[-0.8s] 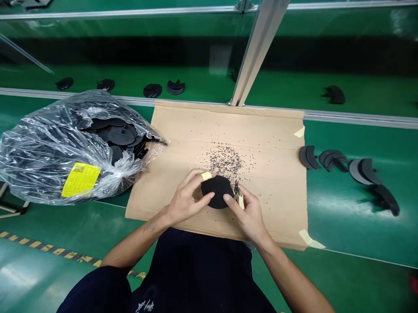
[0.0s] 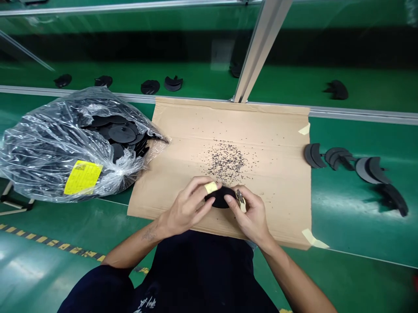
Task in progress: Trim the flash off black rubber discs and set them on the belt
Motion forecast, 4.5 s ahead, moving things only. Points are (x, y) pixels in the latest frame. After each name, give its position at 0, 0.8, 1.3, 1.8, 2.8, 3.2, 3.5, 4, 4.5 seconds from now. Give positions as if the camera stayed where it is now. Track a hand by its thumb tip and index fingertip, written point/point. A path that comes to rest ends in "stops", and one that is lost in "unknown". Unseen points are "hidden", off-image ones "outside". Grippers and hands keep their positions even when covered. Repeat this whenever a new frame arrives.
metal nippers with yellow handles: (241, 201) (246, 229) (253, 223) (239, 244) (237, 208) (237, 209) (236, 197) (225, 210) (233, 203)
black crescent part with stem: (222, 201) (224, 218) (220, 211) (216, 230) (218, 212) (216, 209) (219, 200) (218, 198) (219, 209)
black oval disc: (221, 194) (218, 214) (215, 208) (212, 229) (215, 210) (213, 208) (214, 203) (216, 196) (215, 205)
left hand: (213, 198)/(221, 183) (228, 219)/(235, 205) (223, 215)/(231, 199) (222, 224)/(221, 221) (220, 216)/(227, 202) (219, 213)/(225, 201) (217, 201)/(225, 194) (211, 196)/(222, 191) (214, 205)/(219, 198)
right hand: (226, 194)/(228, 197) (231, 215)/(225, 210) (230, 213)/(230, 202) (226, 224)/(223, 225) (243, 200)/(238, 203) (241, 203)/(232, 208) (250, 194)/(243, 194) (231, 199)/(224, 199) (241, 195)/(232, 193)

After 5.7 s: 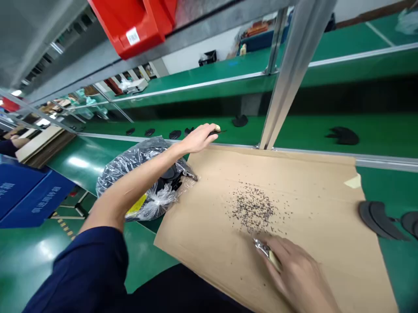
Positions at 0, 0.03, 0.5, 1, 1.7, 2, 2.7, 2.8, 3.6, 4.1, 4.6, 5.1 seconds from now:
metal nippers with yellow handles: (266, 251) (266, 251) (269, 254) (272, 258) (262, 259) (269, 266) (263, 267) (261, 266) (261, 265) (258, 265) (265, 292) (262, 293)
black crescent part with stem: (214, 132) (216, 129) (185, 151) stops
black oval disc: (214, 131) (215, 128) (185, 150) stops
black crescent part with stem: (189, 131) (189, 131) (192, 131) (195, 132) (238, 247) (242, 252) (238, 265) (237, 264) (238, 265) (238, 264) (244, 266) (243, 269)
black oval disc: hidden hidden hidden hidden (166, 169) (170, 172) (231, 243) (234, 248) (234, 250) (234, 253) (232, 256) (231, 260)
left hand: (215, 137)/(216, 136) (216, 135)/(219, 131) (208, 131)/(205, 126) (201, 122)/(199, 121) (165, 174)/(170, 165) (166, 173)/(168, 168) (238, 245)/(244, 236) (237, 245)/(246, 240) (237, 249)/(248, 243) (238, 251)/(248, 244) (239, 266)/(247, 251) (238, 267)/(243, 255)

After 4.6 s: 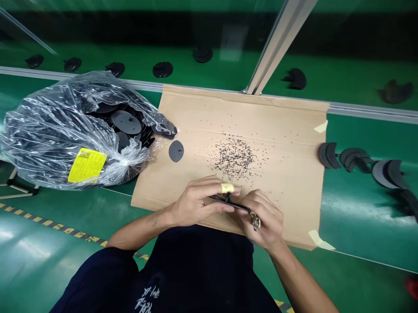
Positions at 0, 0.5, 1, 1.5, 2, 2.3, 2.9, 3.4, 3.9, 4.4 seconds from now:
metal nippers with yellow handles: (255, 222) (252, 223) (256, 216) (260, 210) (241, 203) (239, 196) (254, 185) (258, 204) (241, 196) (238, 195)
black crescent part with stem: (235, 206) (234, 207) (235, 209) (222, 206) (223, 204) (223, 197) (222, 175) (224, 191) (228, 204) (228, 202)
black oval disc: (225, 201) (224, 203) (228, 210) (217, 204) (219, 202) (218, 195) (218, 173) (218, 188) (222, 200) (222, 198)
left hand: (236, 208)/(243, 194) (234, 209)/(239, 198) (217, 216)/(237, 196) (225, 212)/(232, 197) (226, 210)/(234, 195) (226, 200)/(231, 187) (224, 178)/(224, 167) (220, 188)/(226, 185) (224, 201)/(221, 195) (225, 200)/(220, 194)
right hand: (239, 205)/(236, 208) (239, 205)/(233, 204) (238, 205)/(236, 206) (248, 201)/(243, 199) (247, 197)/(243, 201) (247, 191)/(244, 197) (240, 184)/(242, 179) (250, 195)/(240, 191) (247, 189)/(240, 188) (248, 187)/(242, 188)

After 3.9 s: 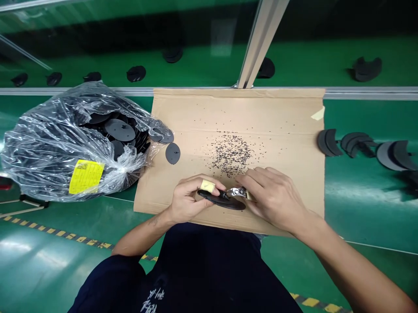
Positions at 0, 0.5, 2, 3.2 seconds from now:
metal nippers with yellow handles: (239, 193) (236, 192) (252, 190) (265, 210)
black crescent part with stem: (225, 202) (225, 200) (232, 209) (233, 207)
black oval disc: (219, 198) (218, 196) (225, 205) (227, 204)
left hand: (221, 199)/(217, 194) (221, 198)/(217, 192) (225, 202)/(226, 201) (227, 204)/(230, 200)
right hand: (245, 185)/(238, 185) (245, 183)/(239, 185) (229, 195)/(236, 200) (245, 210)/(240, 204)

